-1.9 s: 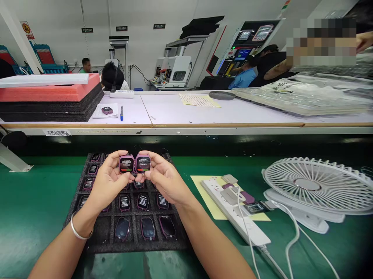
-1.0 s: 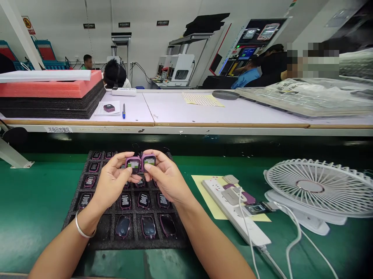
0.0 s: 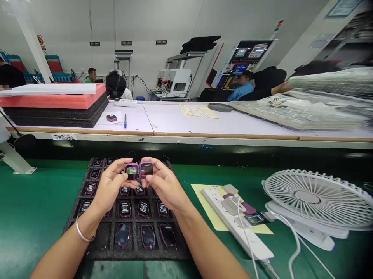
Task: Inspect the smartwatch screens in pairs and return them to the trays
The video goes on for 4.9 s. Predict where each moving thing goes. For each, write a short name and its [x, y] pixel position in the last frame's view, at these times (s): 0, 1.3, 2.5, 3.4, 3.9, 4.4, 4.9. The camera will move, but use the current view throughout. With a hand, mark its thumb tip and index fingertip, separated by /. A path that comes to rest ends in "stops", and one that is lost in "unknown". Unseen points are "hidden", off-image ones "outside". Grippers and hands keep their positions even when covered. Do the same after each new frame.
purple smartwatch: [132, 171] [130, 140] [130, 170] [130, 169] [129, 168] stops
purple smartwatch: [146, 170] [152, 140] [144, 169] stops
left hand: [130, 173]/[132, 161] [139, 153]/[131, 124] [132, 174]/[131, 160] [132, 172]/[130, 159] stops
right hand: [144, 175]/[142, 161] [153, 154]/[147, 128] [144, 176]/[141, 161] [145, 170]/[141, 162] [143, 177]/[140, 160] [144, 176]/[141, 159] [141, 175]/[140, 159]

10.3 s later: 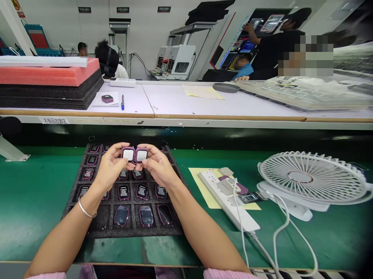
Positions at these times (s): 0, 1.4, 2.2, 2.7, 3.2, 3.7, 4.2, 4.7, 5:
left hand: [130, 159]/[128, 145] [130, 153]/[128, 148] [132, 162]/[128, 142] [131, 154]/[129, 146] [134, 163]/[131, 143] [131, 161]/[130, 143] [134, 156]/[131, 146] [129, 150]/[130, 151] [129, 152]/[129, 148]
right hand: [141, 161]/[138, 147] [142, 153]/[136, 149] [138, 160]/[138, 146] [138, 156]/[137, 149] [138, 162]/[140, 145] [139, 161]/[140, 146] [139, 155]/[141, 148] [142, 151]/[140, 151] [137, 158]/[138, 149]

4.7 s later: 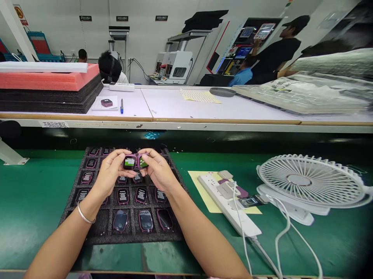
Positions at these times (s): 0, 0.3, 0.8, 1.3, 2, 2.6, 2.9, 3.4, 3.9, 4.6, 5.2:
purple smartwatch: [130, 162] [129, 159] [129, 160] [129, 159] [125, 157] [72, 224] [70, 227] [72, 229] [72, 229] hidden hidden
purple smartwatch: [143, 161] [142, 159] [142, 159] [142, 158] [139, 160] [102, 220] [94, 225] [99, 216] stops
purple smartwatch: [120, 221] [120, 221] [120, 221] [120, 221] [120, 221] [121, 221] [122, 221] [123, 221] [80, 227] [129, 165] [118, 153]
purple smartwatch: [146, 221] [146, 221] [146, 221] [146, 221] [146, 221] [146, 221] [146, 221] [143, 220] [135, 233] [129, 148] [132, 150]
left hand: [128, 153]/[130, 154] [128, 155]/[129, 151] [127, 155]/[128, 150] [126, 155]/[128, 149] [134, 164]/[127, 149] [77, 227]/[80, 206] [76, 230]/[75, 199] [123, 222]/[115, 215] [89, 244]/[89, 219] [141, 173]/[140, 161] [126, 155]/[123, 144]
right hand: [142, 154]/[139, 154] [137, 161]/[137, 152] [138, 160]/[138, 151] [139, 163]/[137, 151] [144, 158]/[135, 152] [103, 230]/[98, 211] [102, 231]/[101, 204] [141, 221]/[146, 216] [137, 238]/[129, 231] [131, 154]/[130, 143] [138, 151]/[132, 138]

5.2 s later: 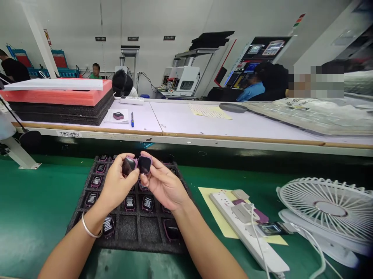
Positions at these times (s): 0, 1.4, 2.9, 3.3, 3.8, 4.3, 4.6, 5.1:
purple smartwatch: [129, 165] [127, 165] [127, 165] [127, 165] [127, 165] [127, 163] [133, 161] [136, 163]
purple smartwatch: [144, 164] [145, 169] [148, 170] [147, 170] [147, 170] [145, 166] [151, 164] [151, 164]
left hand: [136, 168]/[133, 156] [135, 168]/[131, 157] [138, 167]/[133, 156] [137, 168]/[133, 156] [137, 168]/[133, 156] [137, 163]/[131, 154] [133, 154]/[132, 149] [136, 165]/[136, 153]
right hand: [149, 165]/[143, 152] [151, 168]/[143, 158] [154, 170]/[146, 159] [153, 170]/[146, 160] [154, 170]/[146, 160] [151, 165]/[144, 154] [154, 160]/[147, 154] [151, 171]/[148, 155]

